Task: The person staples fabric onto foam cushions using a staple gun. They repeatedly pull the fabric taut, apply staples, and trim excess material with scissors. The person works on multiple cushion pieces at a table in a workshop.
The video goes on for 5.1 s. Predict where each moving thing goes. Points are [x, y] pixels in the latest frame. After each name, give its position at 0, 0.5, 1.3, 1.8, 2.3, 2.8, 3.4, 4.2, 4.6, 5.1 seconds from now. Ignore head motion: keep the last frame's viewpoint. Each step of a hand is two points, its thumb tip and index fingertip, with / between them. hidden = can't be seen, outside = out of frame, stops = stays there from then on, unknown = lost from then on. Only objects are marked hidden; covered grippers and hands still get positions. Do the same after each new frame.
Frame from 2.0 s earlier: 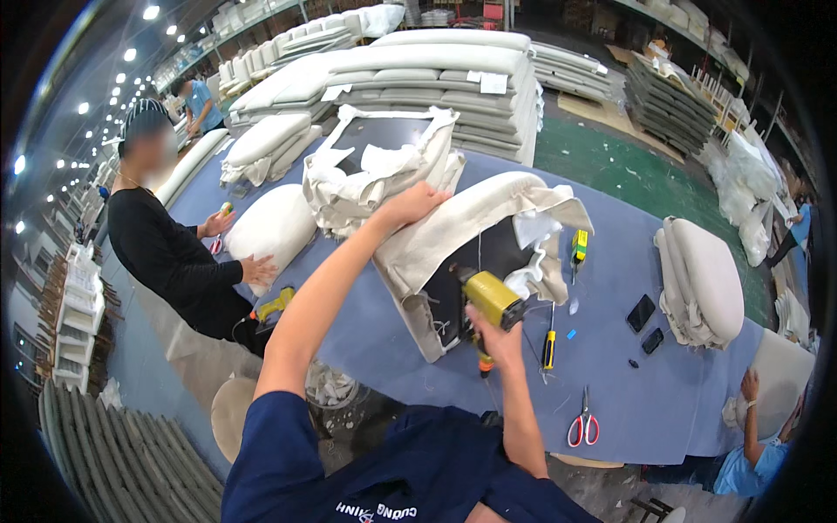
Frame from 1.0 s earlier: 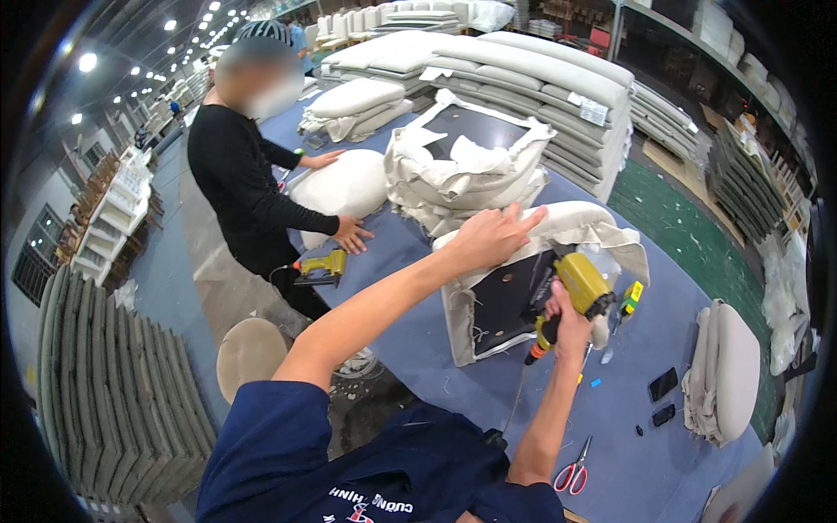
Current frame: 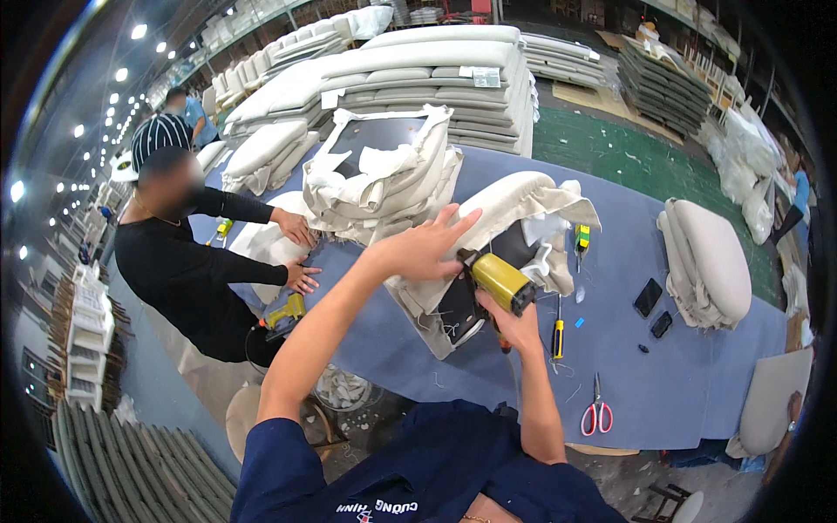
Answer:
beige fabric seat cushion with black backing: [481, 256] [483, 258] [465, 255] [472, 261] [485, 245] [493, 248] [491, 255] [499, 260] [518, 258] [537, 256]
yellow pneumatic staple gun: [497, 288] [476, 304] [437, 291] [433, 310] [468, 291] [478, 304] [480, 324] [526, 317] [581, 360] [586, 370]
left hand: [456, 260]/[474, 214] [446, 234]/[441, 233] [434, 259]/[442, 209] [435, 278]/[447, 224] [422, 272]/[421, 234] [416, 298]/[437, 245] [424, 321]/[446, 266] [447, 325]/[445, 269] [492, 319]/[484, 275] [537, 298]/[532, 252]
right hand: [477, 298]/[485, 284] [471, 320]/[479, 312] [468, 296]/[474, 292] [462, 320]/[469, 314] [444, 324]/[451, 314] [444, 340]/[451, 326] [445, 354]/[453, 339] [518, 365]/[530, 354] [581, 381]/[592, 369] [552, 344]/[563, 340]

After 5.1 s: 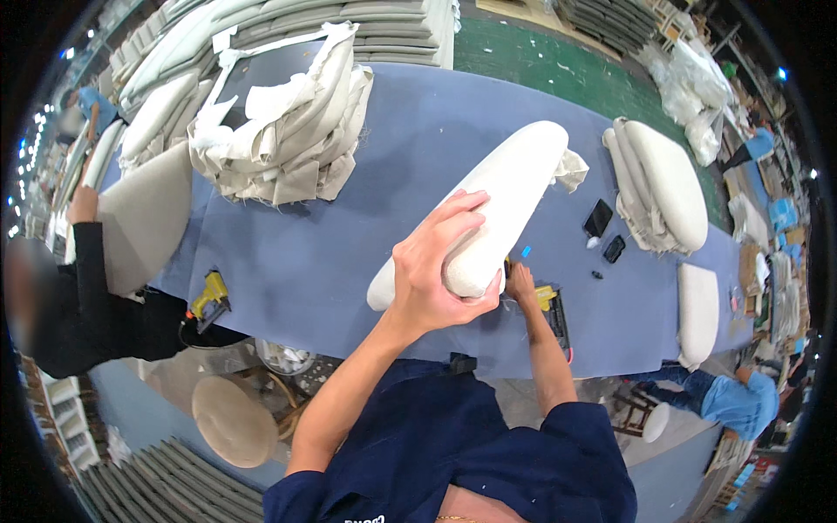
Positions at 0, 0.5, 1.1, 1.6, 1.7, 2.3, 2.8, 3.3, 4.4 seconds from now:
beige fabric seat cushion with black backing: [484, 216] [476, 234] [481, 247] [451, 197] [435, 206] [315, 278] [294, 311] [305, 311] [443, 284]
yellow pneumatic staple gun: [552, 314] [552, 314] [552, 314] [552, 314] [552, 314] [552, 314] [536, 312] [569, 305] [578, 315]
yellow-handled screwdriver: [507, 268] [615, 257] [688, 271] [542, 324] [535, 330] [476, 292] stops
left hand: [487, 268]/[478, 216] [532, 259]/[529, 207] [539, 261]/[540, 214] [394, 228]/[362, 191] [373, 228]/[340, 186] [309, 284]/[253, 242] [338, 311]/[311, 245] [336, 280]/[339, 233] [348, 326]/[294, 303]
right hand: [496, 275]/[508, 268] [614, 250]/[615, 232] [714, 253]/[700, 210] [547, 301]/[541, 304] [536, 309]/[530, 315] [516, 290]/[524, 275] [535, 312]/[553, 295] [554, 318]/[568, 303] [527, 356]/[548, 347]

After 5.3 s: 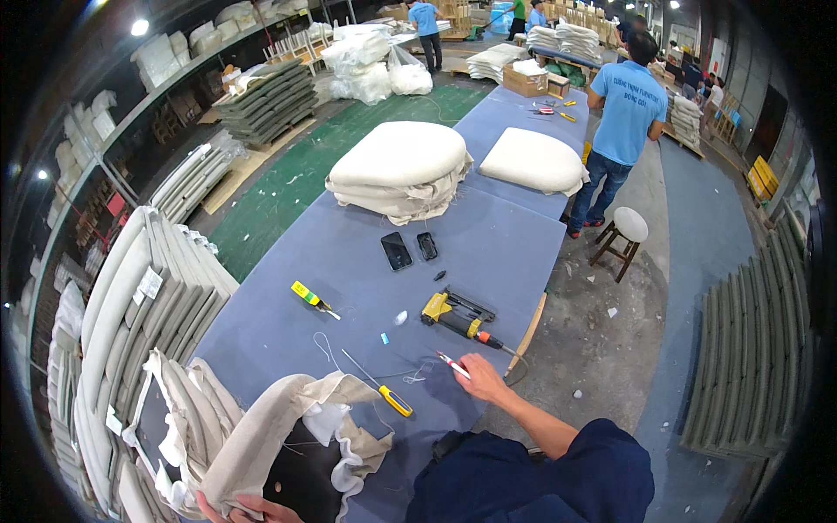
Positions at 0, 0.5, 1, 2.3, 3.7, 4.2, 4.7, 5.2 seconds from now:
beige fabric seat cushion with black backing: [298, 451] [276, 473] [263, 497] [264, 512] [272, 516] [276, 514] [279, 512] [295, 464]
red-handled scissors: [456, 366] [418, 347] [373, 344] [291, 499] [378, 443] [431, 368] stops
left hand: [238, 496]/[255, 512] [246, 507]/[256, 519] [244, 513]/outside [232, 521]/[228, 516] [245, 511]/[248, 510] [263, 506]/[257, 507] [292, 499]/[284, 506] outside
right hand: [455, 375]/[460, 365] [429, 361]/[421, 349] [390, 334]/[360, 341] [295, 512]/[310, 493] [357, 435]/[374, 436] [373, 359]/[372, 350] [287, 475]/[281, 467] [251, 462]/[248, 454]

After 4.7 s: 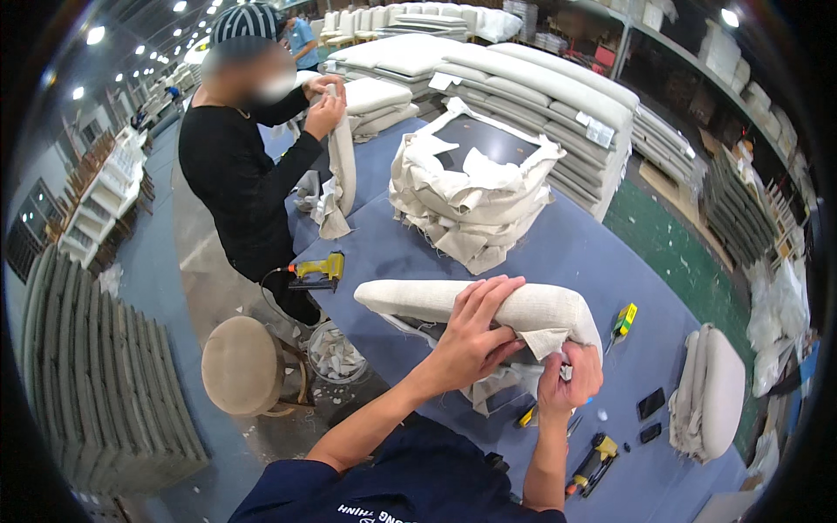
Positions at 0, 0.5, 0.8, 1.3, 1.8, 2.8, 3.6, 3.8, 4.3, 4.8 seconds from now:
beige fabric seat cushion with black backing: [497, 327] [557, 358] [581, 395] [577, 406] [485, 355] [501, 352] [451, 360] [490, 372] [560, 404] [560, 401]
left hand: [515, 347]/[509, 337] [480, 311]/[482, 299] [579, 311]/[571, 292] [605, 339]/[604, 325] [362, 326]/[368, 317] [353, 316]/[380, 312] [525, 331]/[540, 319] [567, 329]/[562, 341] [579, 391]/[568, 391] [558, 407]/[551, 400]
right hand: [547, 349]/[562, 349] [579, 324]/[581, 318] [563, 313]/[561, 311] [529, 331]/[531, 329] [522, 324]/[526, 313] [624, 324]/[631, 314] [565, 336]/[557, 332] [554, 376]/[544, 375] [538, 416]/[558, 408] [525, 429]/[542, 419]

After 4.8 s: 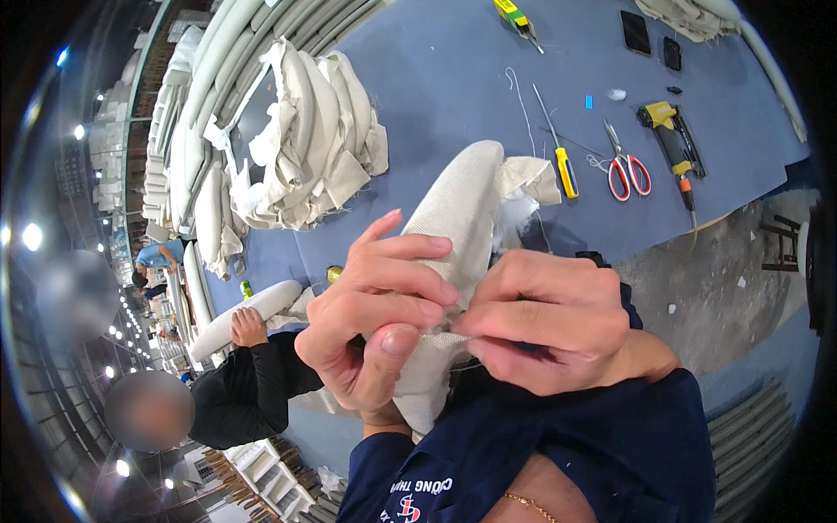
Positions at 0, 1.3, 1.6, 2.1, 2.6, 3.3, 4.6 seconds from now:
beige fabric seat cushion with black backing: [458, 275] [449, 274] [439, 275] [444, 280] [424, 291] [421, 294] [375, 325]
left hand: [422, 332]/[432, 305] [441, 395]/[417, 382] [423, 392]/[395, 389] [434, 402]/[409, 409] [428, 396]/[408, 399] [413, 391]/[388, 413] [297, 307]/[284, 313]
right hand: [481, 334]/[468, 318] [444, 387]/[458, 379] [438, 388]/[440, 369] [443, 391]/[448, 374] [446, 373]/[427, 359] [441, 427]/[453, 382] [314, 304]/[333, 294]

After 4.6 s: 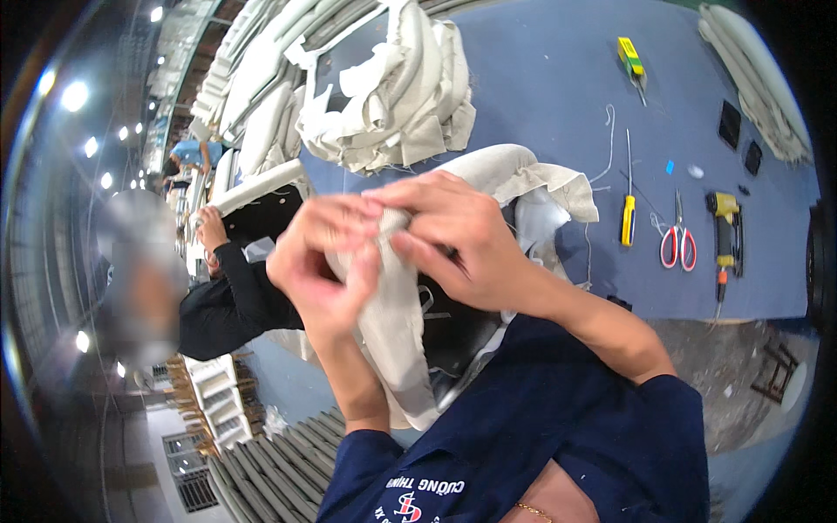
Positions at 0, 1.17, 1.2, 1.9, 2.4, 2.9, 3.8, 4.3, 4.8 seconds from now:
beige fabric seat cushion with black backing: [451, 288] [514, 179] [516, 170] [493, 215] [508, 191] [529, 190] [509, 201] [519, 194] [564, 252]
yellow pneumatic staple gun: [726, 230] [726, 230] [726, 230] [736, 235] [679, 165] [637, 138] [720, 235] [718, 251] [718, 251]
yellow-handled screwdriver: [628, 209] [628, 209] [628, 209] [628, 209] [628, 209] [628, 209] [628, 209] [626, 207] [725, 214]
left hand: [378, 240]/[361, 241] [448, 120]/[456, 104] [451, 118]/[458, 102] [550, 87]/[545, 70] [537, 71]/[539, 57] [549, 67]/[550, 61] [543, 60]/[540, 59] [519, 78]/[500, 58] [641, 118]/[612, 145]
right hand: [396, 244]/[415, 242] [502, 133]/[507, 137] [530, 141]/[532, 145] [728, 236]/[740, 217] [663, 191]/[665, 179] [622, 182]/[628, 118] [713, 236]/[723, 224] [613, 217]/[630, 201] [695, 199]/[701, 202]

